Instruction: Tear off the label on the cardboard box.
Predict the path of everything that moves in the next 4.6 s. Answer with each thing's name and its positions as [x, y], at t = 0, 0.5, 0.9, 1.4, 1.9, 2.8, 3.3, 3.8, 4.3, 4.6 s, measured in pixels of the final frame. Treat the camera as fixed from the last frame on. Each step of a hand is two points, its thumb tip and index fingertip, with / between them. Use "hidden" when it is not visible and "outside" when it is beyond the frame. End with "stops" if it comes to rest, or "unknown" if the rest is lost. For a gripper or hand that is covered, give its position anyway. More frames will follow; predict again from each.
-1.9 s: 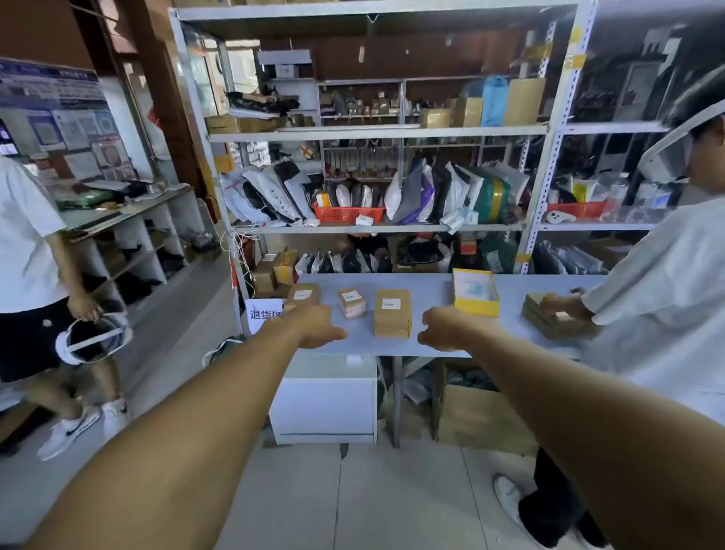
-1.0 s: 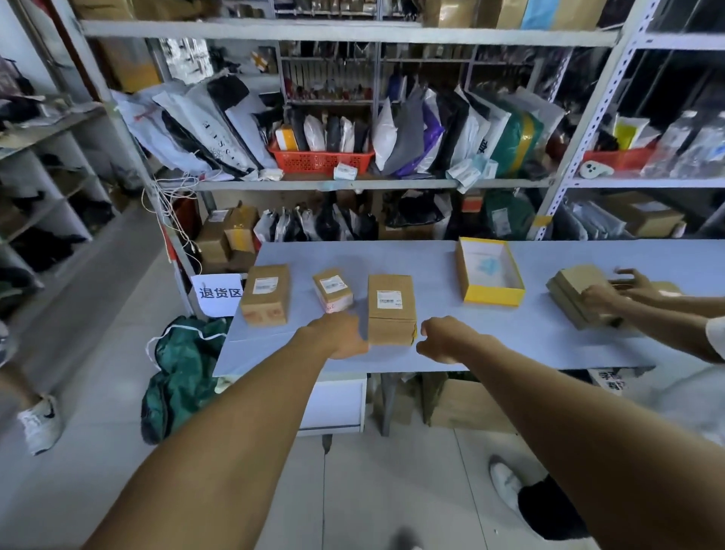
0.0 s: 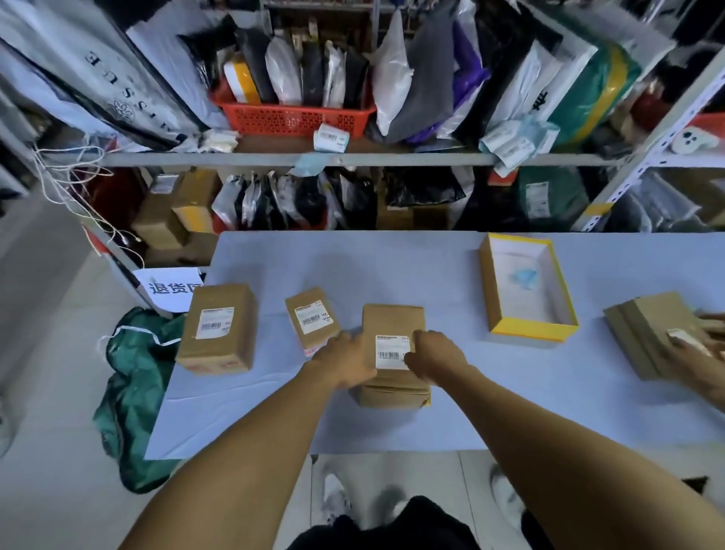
left hand: [378, 370]/[370, 333] [392, 373]/[375, 329] stops
right hand: [414, 355]/[417, 347] [415, 345]/[409, 340] [414, 342]/[409, 342] [414, 341]/[408, 344] [414, 338]/[413, 336] [410, 339]/[411, 339] stops

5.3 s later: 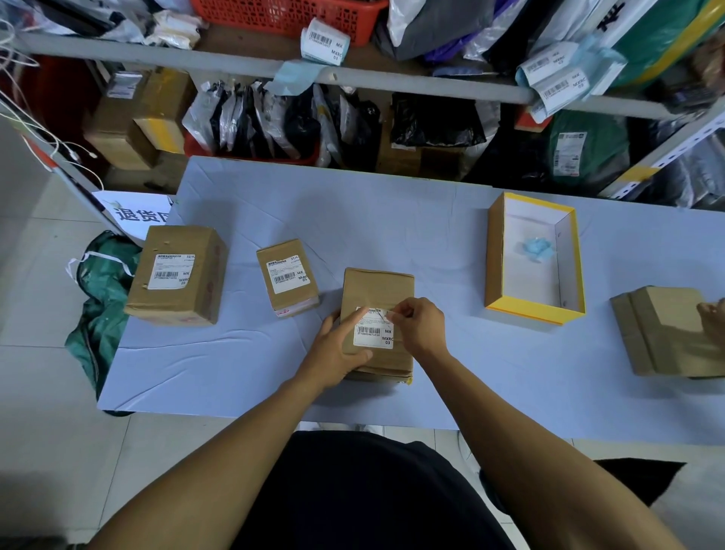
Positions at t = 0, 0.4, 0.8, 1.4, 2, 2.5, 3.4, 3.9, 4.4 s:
left hand: [369, 353]/[364, 306] [369, 352]/[364, 305] [370, 352]/[363, 305] [369, 352]/[364, 305] [369, 354]/[362, 303] [365, 338]/[361, 309] [355, 309]/[357, 310] stops
right hand: [392, 313]/[392, 318] [392, 312]/[394, 318] [393, 309]/[396, 316] [397, 305]/[401, 314] [397, 298]/[401, 308] [370, 345]/[394, 290] stops

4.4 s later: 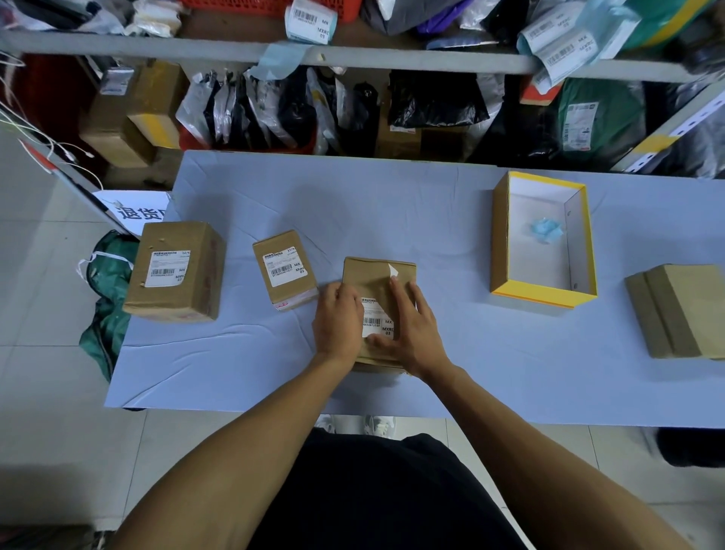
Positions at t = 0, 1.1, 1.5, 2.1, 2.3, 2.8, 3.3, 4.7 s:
left hand: [352, 295]/[350, 297] [355, 311]/[356, 298] [355, 313]/[354, 290] [358, 303]/[358, 301] [357, 301]/[357, 300] [354, 299]/[354, 299] [353, 303]/[352, 299] [362, 304]/[361, 302]
right hand: [369, 335]/[397, 277] [369, 334]/[396, 279] [369, 334]/[396, 278] [369, 334]/[396, 278] [369, 335]/[396, 278] [371, 335]/[397, 278] [369, 334]/[398, 277] [363, 348]/[397, 277]

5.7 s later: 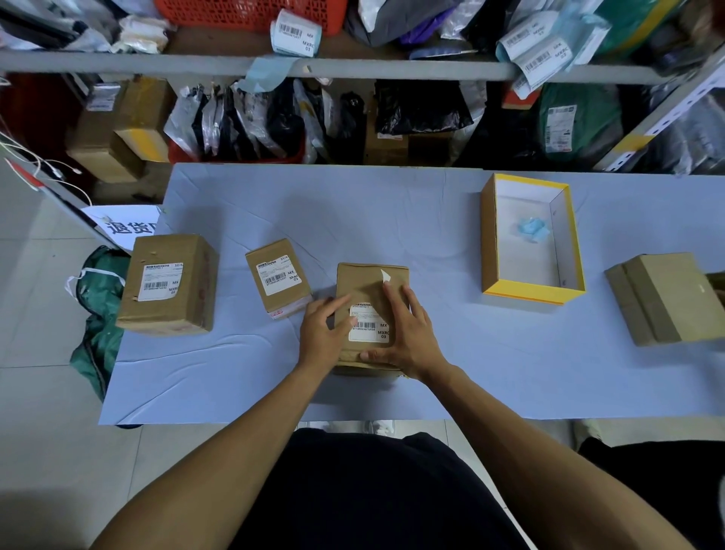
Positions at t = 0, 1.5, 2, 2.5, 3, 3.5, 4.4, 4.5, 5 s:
white barcode shipping label: [368, 324] [368, 325] [368, 325] [369, 325] [368, 325] [369, 327] [355, 328] [356, 327] [337, 283]
left hand: [354, 317]/[351, 295] [355, 310]/[355, 309] [356, 311]/[355, 310] [357, 311]/[357, 310] [354, 312]/[356, 312] [354, 314]/[355, 314] [344, 310]/[343, 312] [344, 310]/[345, 312] [329, 287]/[327, 269]

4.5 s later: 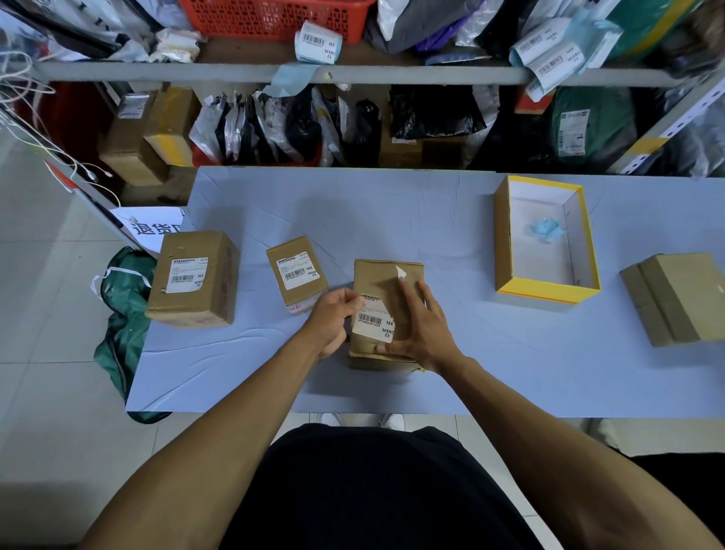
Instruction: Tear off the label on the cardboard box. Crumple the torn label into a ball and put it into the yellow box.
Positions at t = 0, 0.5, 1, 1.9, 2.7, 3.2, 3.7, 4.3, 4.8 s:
white barcode shipping label: [373, 319] [355, 276] [362, 222] [387, 224] [397, 231] [363, 227] [370, 248] [370, 243] [362, 238]
left hand: [362, 303]/[362, 304] [348, 279]/[345, 262] [359, 317]/[358, 227] [374, 314]/[378, 231] [403, 307]/[396, 228] [395, 311]/[362, 238] [388, 335]/[372, 252] [389, 295]/[368, 243] [368, 255]/[367, 235]
right hand: [374, 347]/[405, 277] [373, 342]/[405, 274] [355, 294]/[390, 232] [365, 303]/[397, 237] [395, 296]/[424, 243] [391, 308]/[432, 245] [384, 338]/[409, 262] [389, 289]/[417, 246] [401, 272]/[413, 238]

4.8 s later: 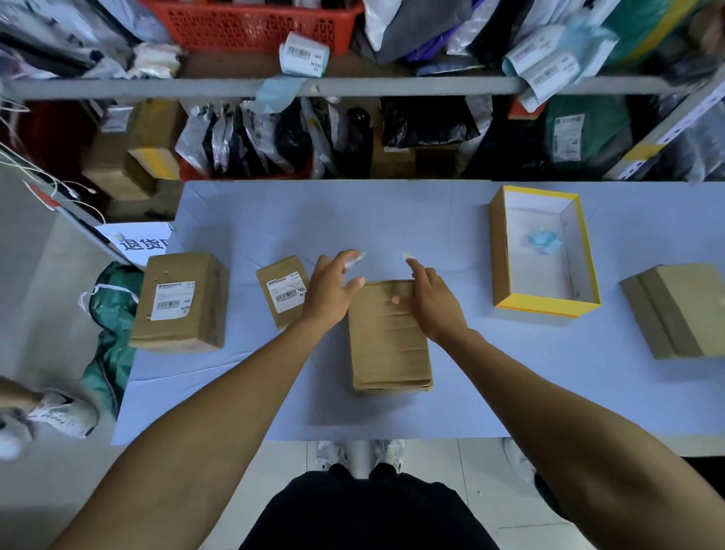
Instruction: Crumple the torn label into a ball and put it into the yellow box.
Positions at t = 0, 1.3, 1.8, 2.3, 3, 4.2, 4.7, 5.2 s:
white barcode shipping label: [355, 260] [361, 280] [365, 258] [371, 259] [368, 263] [379, 254] [374, 247] [373, 239]
left hand: [361, 278]/[359, 256] [368, 257]/[372, 250] [355, 250]/[360, 250] [367, 251]/[369, 256] [369, 257]/[365, 254] [376, 267]/[377, 253] [376, 246]/[376, 250] [371, 240]/[369, 235]
right hand: [395, 295]/[408, 259] [379, 252]/[378, 255] [379, 252]/[379, 253] [376, 257]/[387, 252] [375, 253]/[379, 257] [389, 245]/[386, 248] [380, 254]/[384, 248] [375, 253]/[371, 241]

